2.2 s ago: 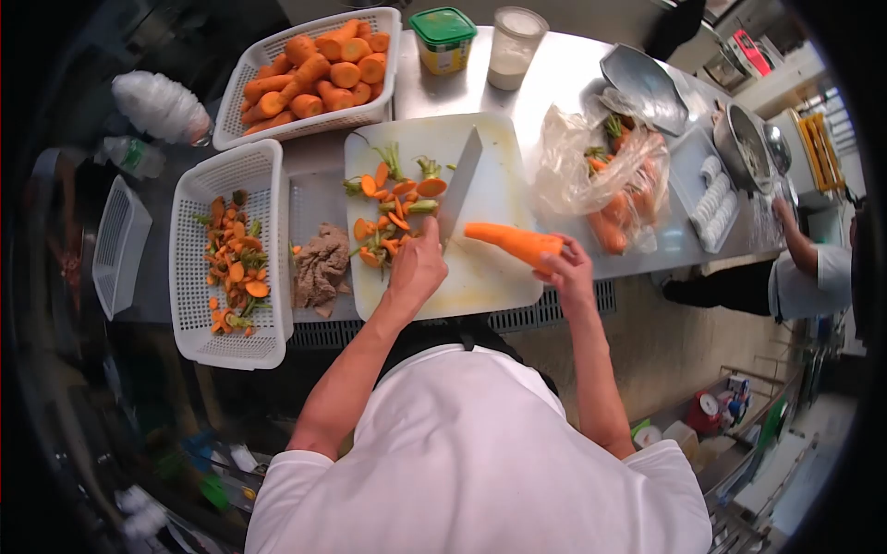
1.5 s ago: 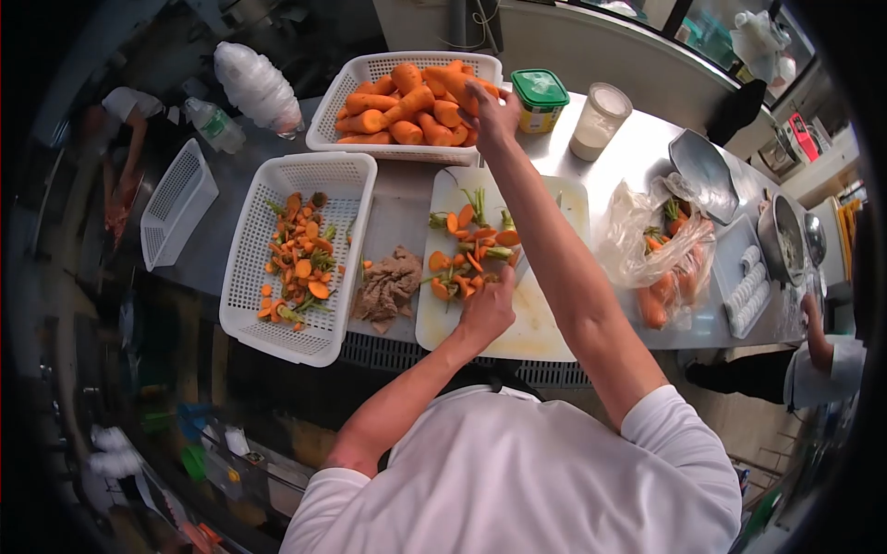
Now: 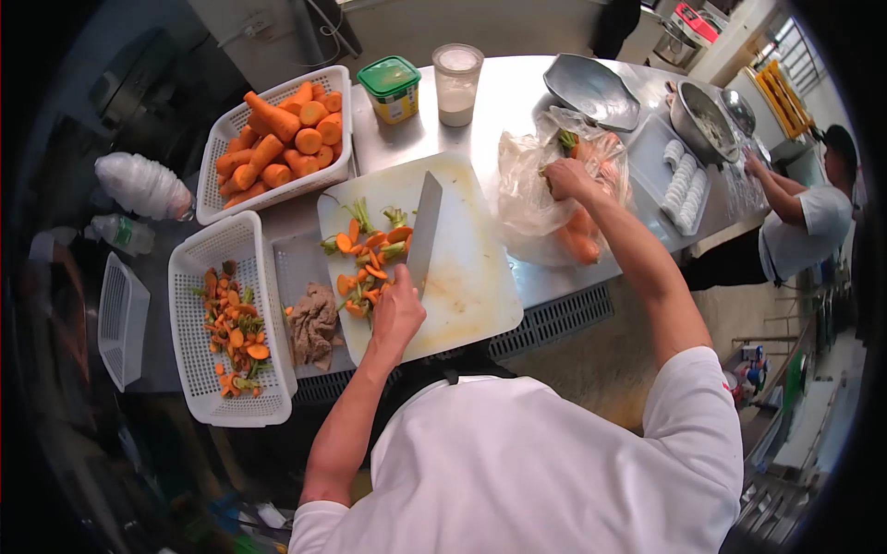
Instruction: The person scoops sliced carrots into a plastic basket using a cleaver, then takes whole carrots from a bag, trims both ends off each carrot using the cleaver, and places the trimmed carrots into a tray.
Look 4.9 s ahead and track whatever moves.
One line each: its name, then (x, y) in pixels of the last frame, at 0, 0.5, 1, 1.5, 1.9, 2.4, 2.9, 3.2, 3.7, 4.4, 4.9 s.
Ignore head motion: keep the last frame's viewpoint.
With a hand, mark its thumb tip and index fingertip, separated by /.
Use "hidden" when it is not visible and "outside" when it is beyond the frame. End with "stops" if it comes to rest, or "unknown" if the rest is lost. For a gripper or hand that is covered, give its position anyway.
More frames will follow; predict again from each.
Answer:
steel cleaver: (423, 233) (415, 233) (393, 231) (431, 243) (430, 238) (431, 215) (433, 240) (429, 255) (432, 235) stops
short thick carrot: (565, 180) (552, 160) (451, 264) (450, 266) (460, 257) (470, 276) (439, 187) (271, 163) hidden hidden hidden
broad tapered carrot: hidden hidden hidden hidden hidden hidden hidden hidden hidden (577, 166) (564, 138)
left hand: (414, 290)/(404, 279) (409, 289)/(396, 276) (388, 300)/(376, 284) (407, 315)/(404, 296) (412, 291)/(404, 272) (415, 283)/(405, 265) (419, 295)/(413, 270) stops
right hand: (559, 188)/(554, 180) (563, 146)/(558, 120) (457, 283)/(453, 251) (463, 279)/(462, 260) (467, 281)/(458, 250) (489, 295)/(485, 264) (442, 197)/(459, 174) (276, 145)/(282, 146) (452, 114)/(448, 107) (560, 168)/(560, 166) (599, 133)/(604, 128)

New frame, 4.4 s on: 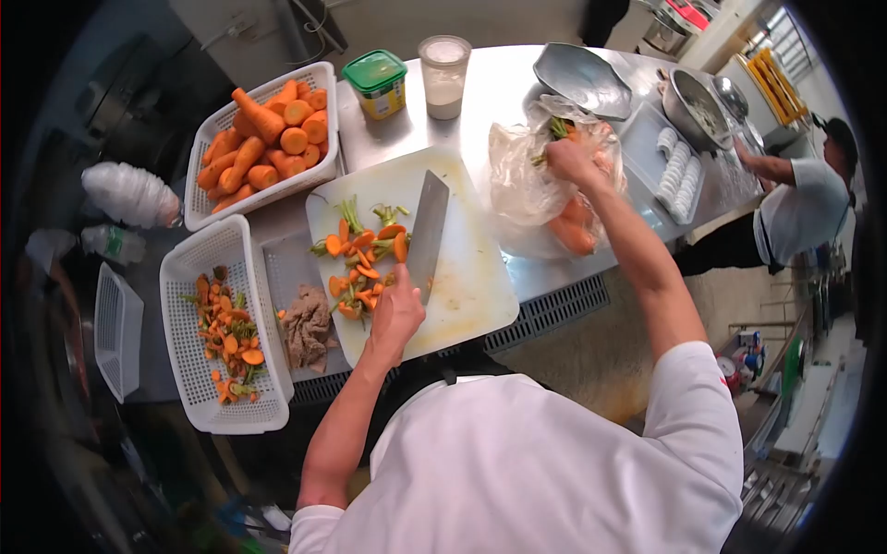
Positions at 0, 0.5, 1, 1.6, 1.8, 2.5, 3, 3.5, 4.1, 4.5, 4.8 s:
steel cleaver: (427, 231) (422, 234) (415, 235) (453, 248) (456, 240) (409, 258) (429, 238) (415, 260) (417, 255) (426, 239) (426, 237)
broad tapered carrot: (570, 157) (556, 129) (484, 264) (482, 260) (482, 259) (481, 249) (469, 275) (354, 204) hidden hidden hidden
left hand: (416, 290)/(400, 271) (412, 288)/(400, 274) (401, 306)/(389, 280) (418, 321)/(416, 299) (424, 321)/(426, 294) (394, 315)/(384, 296) (418, 297)/(408, 275) (410, 300)/(398, 275) (406, 309)/(399, 285) (414, 301)/(402, 280) (414, 300)/(403, 282)
right hand: (552, 159)/(552, 157) (592, 123)/(598, 118) (513, 291)/(515, 269) (522, 278)/(504, 254) (521, 275)/(502, 253) (467, 275)/(476, 230) (486, 293)/(494, 262) (366, 197)/(378, 189) (314, 187)/(313, 176) (569, 162)/(563, 162) (568, 182)/(562, 184)

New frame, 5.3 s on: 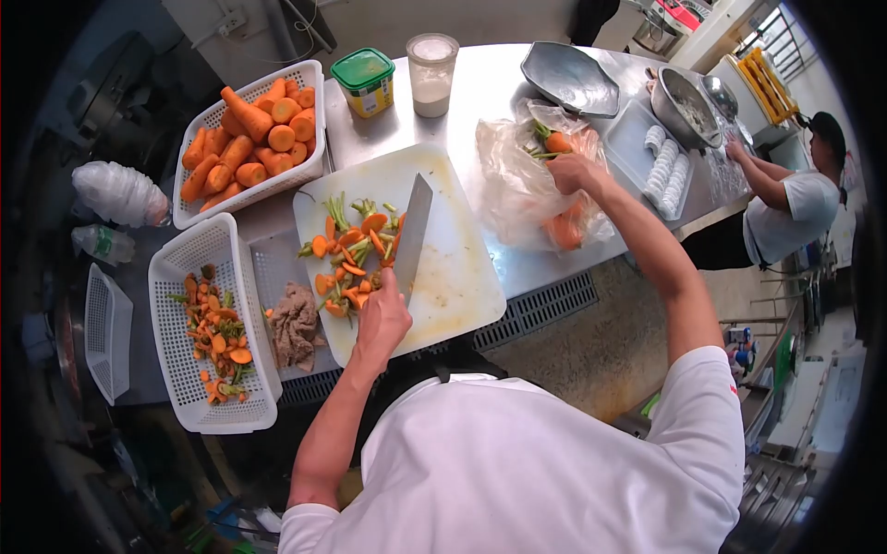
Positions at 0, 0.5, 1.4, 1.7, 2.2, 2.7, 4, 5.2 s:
steel cleaver: (412, 234) (406, 235) (414, 253) (425, 236) (392, 253) (415, 225) (416, 231) (410, 235)
stout carrot: (571, 186) (564, 146) (447, 275) (448, 275) (461, 261) (459, 270) hidden hidden
smooth tapered carrot: hidden hidden (556, 150) (556, 150) (556, 150) (556, 150) hidden (607, 116)
left hand: (400, 296)/(389, 279) (399, 297)/(385, 277) (392, 325)/(385, 301) (407, 316)/(399, 291) (380, 309)/(370, 290) (404, 288)/(392, 264) (398, 301)/(392, 278) (399, 293)/(386, 274)
right hand: (559, 181)/(558, 183) (570, 146)/(564, 131) (453, 287)/(451, 270) (453, 286)/(449, 270) (470, 281)/(475, 240) (476, 291)/(476, 260) (529, 121)/(516, 119) (614, 122)/(635, 119)

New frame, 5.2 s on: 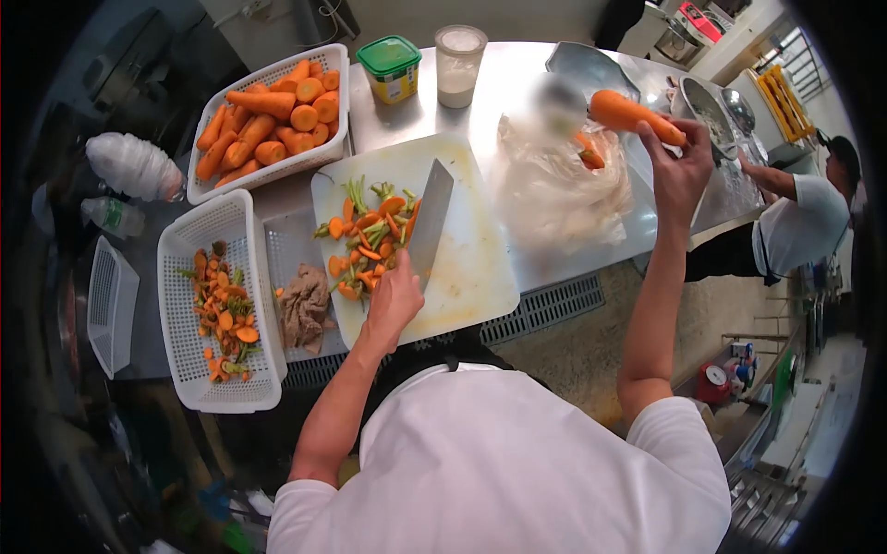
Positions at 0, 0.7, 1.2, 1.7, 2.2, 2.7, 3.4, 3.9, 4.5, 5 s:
steel cleaver: (430, 222) (437, 228) (453, 222) (411, 240) (433, 217) (420, 236) (427, 220) (432, 220) (429, 222) (418, 226)
smooth tapered carrot: (633, 118) (470, 277) (470, 279) (463, 264) (468, 268) (371, 150) (278, 114) stops
slender carrot: (589, 150) (589, 150) (589, 150) (589, 150) (589, 150) (589, 150) (589, 150) (588, 137) (585, 118) (623, 124)
clear plastic carrot bag: (563, 184) (563, 184) (563, 184) (563, 184) (563, 184) (563, 184) (563, 184) (563, 184) (571, 163) (591, 165)
left hand: (415, 279)/(403, 259) (415, 296)/(407, 273) (431, 288)/(426, 268) (394, 295)/(386, 277) (413, 283)/(409, 263) (410, 288)/(405, 270) (411, 289)/(405, 264) (418, 283)/(405, 258) (415, 283)/(403, 261) (411, 282)/(394, 262)
right hand: (640, 124)/(660, 123) (490, 290)/(490, 269) (490, 294)/(489, 266) (465, 284)/(475, 250) (477, 289)/(486, 262) (368, 142)/(374, 144) (462, 81)/(458, 73) (577, 156)/(584, 148) (580, 137)/(584, 125) (630, 127)/(627, 123)

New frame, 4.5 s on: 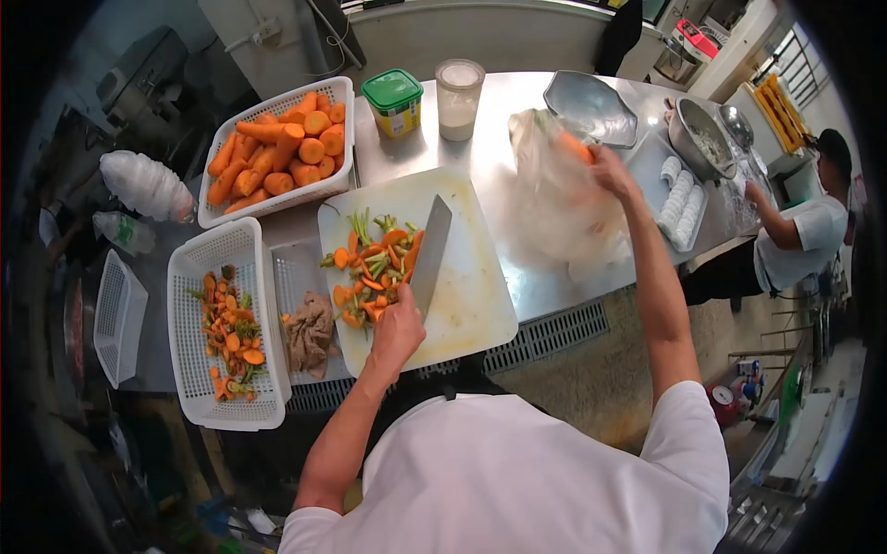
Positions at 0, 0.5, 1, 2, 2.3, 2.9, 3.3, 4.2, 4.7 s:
steel cleaver: (430, 255) (419, 258) (417, 258) (544, 186) (538, 189) (397, 226) (433, 266) (454, 262) (438, 241)
slender carrot: (579, 150) (618, 152) (637, 121) (577, 173) stops
large carrot with green stem: hidden hidden hidden (572, 228) (612, 200) (540, 221) (475, 301) (471, 295) (488, 299)
clear plastic carrot bag: (567, 194) (587, 195) (602, 178) (588, 205) (581, 213) stops
left hand: (416, 313)/(404, 292) (412, 312)/(396, 292) (412, 312)/(395, 295) (514, 215)/(512, 209) (511, 218)/(509, 217) (392, 285)/(389, 262) (412, 331)/(402, 310) (430, 318)/(429, 293) (419, 306)/(410, 285)
right hand: (576, 168)/(580, 156) (624, 155)/(621, 151) (655, 130)/(645, 111) (592, 240)/(575, 217) (619, 231)/(625, 200) (541, 263)/(548, 222) (500, 322)/(492, 294) (479, 312)/(476, 280) (502, 322)/(506, 296)

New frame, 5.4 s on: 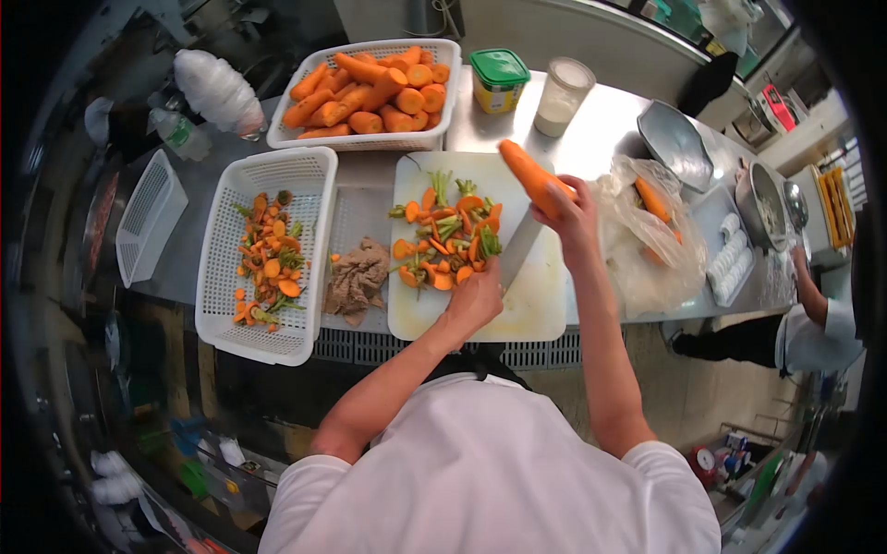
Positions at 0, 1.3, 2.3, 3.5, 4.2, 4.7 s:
steel cleaver: (518, 249) (524, 241) (528, 265) (525, 240) (527, 216) (513, 246)
thick blunt carrot: hidden (654, 234) (691, 191) (525, 284) (538, 286) (550, 200)
left hand: (497, 286)/(489, 269) (497, 289)/(488, 265) (494, 308)/(488, 290) (490, 296)/(487, 278) (492, 275)/(485, 257) (489, 292)/(483, 271)
right hand: (550, 182)/(553, 181) (653, 235)/(652, 228) (712, 192)/(704, 171) (530, 304)/(534, 269) (546, 309)/(556, 278) (563, 205)/(567, 199)

